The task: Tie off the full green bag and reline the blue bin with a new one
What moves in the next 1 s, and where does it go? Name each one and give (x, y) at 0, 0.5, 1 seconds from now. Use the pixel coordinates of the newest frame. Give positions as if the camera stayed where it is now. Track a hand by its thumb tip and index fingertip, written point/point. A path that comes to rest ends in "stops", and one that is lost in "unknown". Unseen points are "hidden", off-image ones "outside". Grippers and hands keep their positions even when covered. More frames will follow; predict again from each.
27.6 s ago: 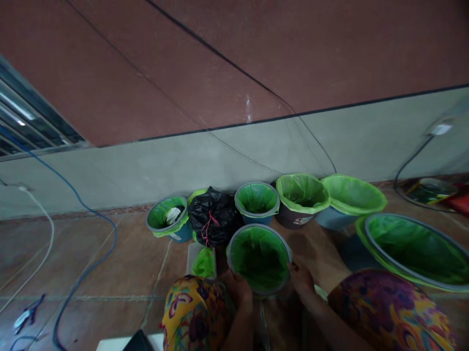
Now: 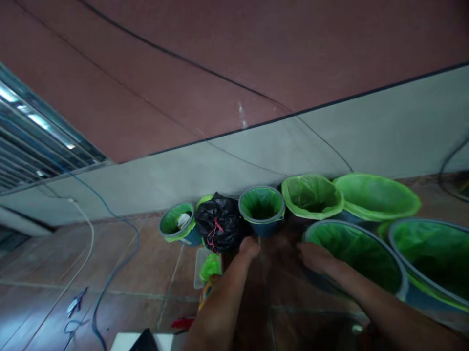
right hand: (301, 256)/(297, 255) (212, 249)/(209, 248) (184, 227)/(183, 227)

